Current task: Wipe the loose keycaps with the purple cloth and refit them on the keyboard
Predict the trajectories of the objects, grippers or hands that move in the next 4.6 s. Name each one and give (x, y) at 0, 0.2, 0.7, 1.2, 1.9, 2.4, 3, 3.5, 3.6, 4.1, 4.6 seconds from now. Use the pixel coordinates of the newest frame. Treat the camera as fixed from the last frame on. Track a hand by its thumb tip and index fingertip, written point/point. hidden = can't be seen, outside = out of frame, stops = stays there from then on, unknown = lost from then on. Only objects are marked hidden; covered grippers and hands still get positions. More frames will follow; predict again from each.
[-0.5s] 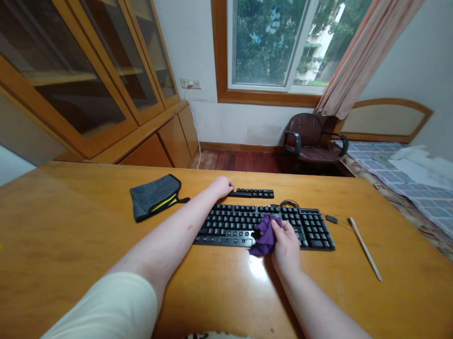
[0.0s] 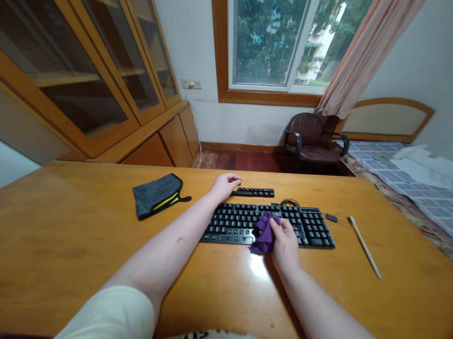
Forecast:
purple cloth: (264, 234) (264, 234) (263, 235) (263, 235) (264, 231) (277, 225) (248, 242) (252, 242) (251, 242) (249, 246) (250, 247)
black keycap: (239, 182) (244, 195) (248, 218) (248, 239) (244, 225) (235, 221) (245, 233) (248, 231) (248, 231) (241, 235) (242, 238)
left hand: (240, 182)/(240, 181) (246, 194)/(246, 195) (245, 222)/(251, 216) (248, 246)/(252, 239) (241, 226)/(242, 221) (236, 225)/(231, 217) (248, 237)/(243, 232) (249, 234)/(245, 229) (250, 236)/(245, 228) (248, 243)/(244, 233) (242, 242)/(244, 236)
right hand: (272, 220)/(272, 221) (271, 220)/(271, 221) (268, 221)/(268, 220) (269, 220)/(268, 220) (273, 221)/(271, 217) (290, 218)/(286, 214) (251, 237)/(247, 233) (255, 231)/(252, 230) (254, 231)/(251, 229) (249, 237)/(245, 235) (250, 236)/(248, 234)

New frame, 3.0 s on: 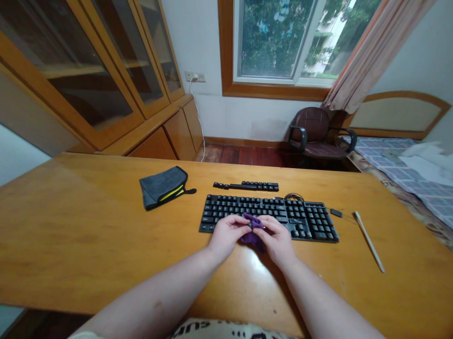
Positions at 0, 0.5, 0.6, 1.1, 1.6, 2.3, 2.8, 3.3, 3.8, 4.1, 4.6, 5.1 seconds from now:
purple cloth: (253, 233) (256, 234) (255, 234) (253, 237) (254, 237) (262, 232) stops
black keycap: (251, 224) (253, 222) (253, 222) (245, 226) (246, 229) (237, 217) (231, 220) (232, 223) stops
left hand: (252, 228)/(248, 224) (253, 226)/(250, 221) (254, 227)/(250, 220) (252, 234)/(248, 225) (246, 233)/(248, 228) (237, 220)/(241, 214) (231, 223)/(234, 218) (234, 225)/(237, 221) (234, 225)/(237, 222) (237, 230)/(240, 222) (241, 225)/(238, 223) (244, 180)/(243, 179)
right hand: (255, 228)/(252, 224) (260, 222)/(256, 222) (259, 222)/(255, 221) (253, 229)/(250, 226) (255, 227)/(252, 226) (266, 216)/(263, 214) stops

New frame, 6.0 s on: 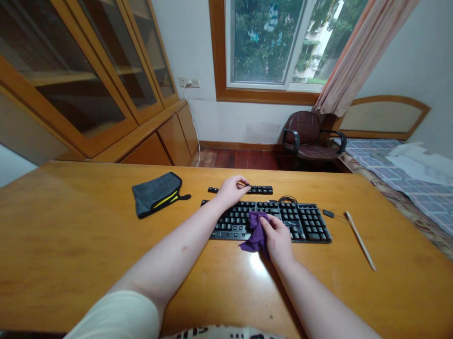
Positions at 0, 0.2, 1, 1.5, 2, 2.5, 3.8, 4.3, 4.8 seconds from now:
black keycap: (247, 185) (253, 208) (254, 218) (258, 222) (257, 225) (256, 224) (231, 226) (234, 225) (234, 229)
left hand: (249, 188)/(248, 186) (255, 211)/(254, 206) (254, 222)/(255, 214) (259, 227)/(260, 216) (257, 230)/(255, 214) (254, 229)/(258, 228) (229, 230)/(233, 224) (233, 230)/(239, 225) (233, 231)/(239, 227)

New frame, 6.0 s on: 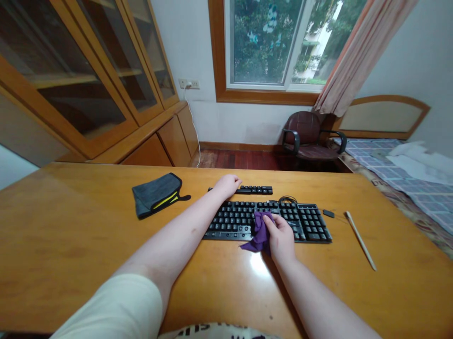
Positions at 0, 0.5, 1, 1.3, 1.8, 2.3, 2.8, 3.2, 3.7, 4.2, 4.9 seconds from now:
black keycap: (242, 187) (242, 186) (243, 174) (250, 191) (249, 216) (251, 224) (250, 221) (254, 225) (253, 225) (244, 215) (242, 228)
left hand: (241, 182)/(240, 184) (244, 186)/(243, 186) (246, 177)/(244, 176) (251, 193)/(252, 190) (249, 221)/(247, 211) (250, 226)/(254, 220) (252, 227)/(247, 208) (252, 230)/(249, 207) (251, 232)/(255, 214) (242, 219)/(248, 210) (243, 231)/(245, 226)
right hand: (265, 217)/(262, 215) (265, 217)/(262, 215) (265, 217)/(262, 215) (267, 216)/(263, 213) (262, 221)/(257, 212) (256, 227)/(254, 223) (257, 224)/(255, 219) (260, 220)/(255, 219) (257, 222)/(255, 221) (268, 216)/(265, 214) (267, 216)/(264, 213)

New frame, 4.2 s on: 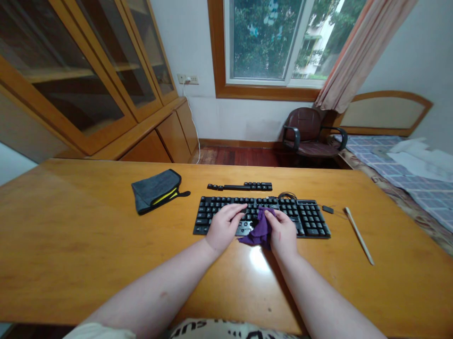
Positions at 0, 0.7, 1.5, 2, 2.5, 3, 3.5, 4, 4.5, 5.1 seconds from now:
black keycap: (243, 211) (241, 224) (241, 223) (240, 223) (240, 223) (240, 223) (240, 223) (240, 223) hidden hidden
black keycap: (246, 184) (246, 184) (246, 184) (246, 184) (246, 184) (246, 184) (246, 184) (245, 177) (253, 200) (254, 212)
left hand: (242, 214)/(247, 206) (243, 227)/(244, 222) (243, 228)/(243, 221) (245, 234)/(243, 228) (232, 196)/(233, 195) (244, 182)/(244, 182) (245, 180)/(246, 179) (246, 178)/(245, 178) (253, 203)/(255, 197) (252, 218)/(255, 204)
right hand: (267, 211)/(264, 210) (266, 212)/(264, 209) (266, 212)/(263, 210) (265, 212)/(263, 210) (267, 211)/(264, 209) (266, 212)/(263, 210) (266, 212)/(263, 210) (265, 212)/(263, 210) (267, 211)/(263, 206) (258, 217)/(256, 210)

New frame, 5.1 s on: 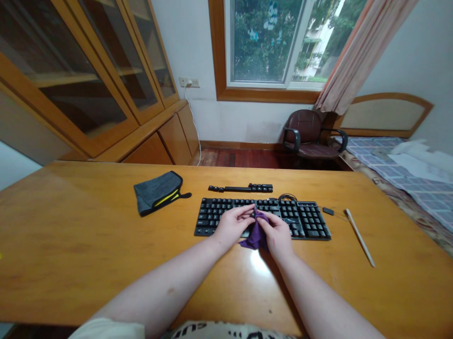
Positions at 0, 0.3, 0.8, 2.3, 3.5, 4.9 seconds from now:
black keycap: (254, 213) (254, 218) (252, 219) (253, 219) (247, 223) (247, 222)
left hand: (253, 220)/(256, 205) (255, 224)/(253, 204) (251, 224)/(253, 204) (253, 222)/(256, 215) (248, 227)/(250, 225) (249, 227)/(250, 229)
right hand: (259, 218)/(256, 212) (260, 219)/(257, 216) (257, 220)/(255, 217) (271, 211)/(270, 207) stops

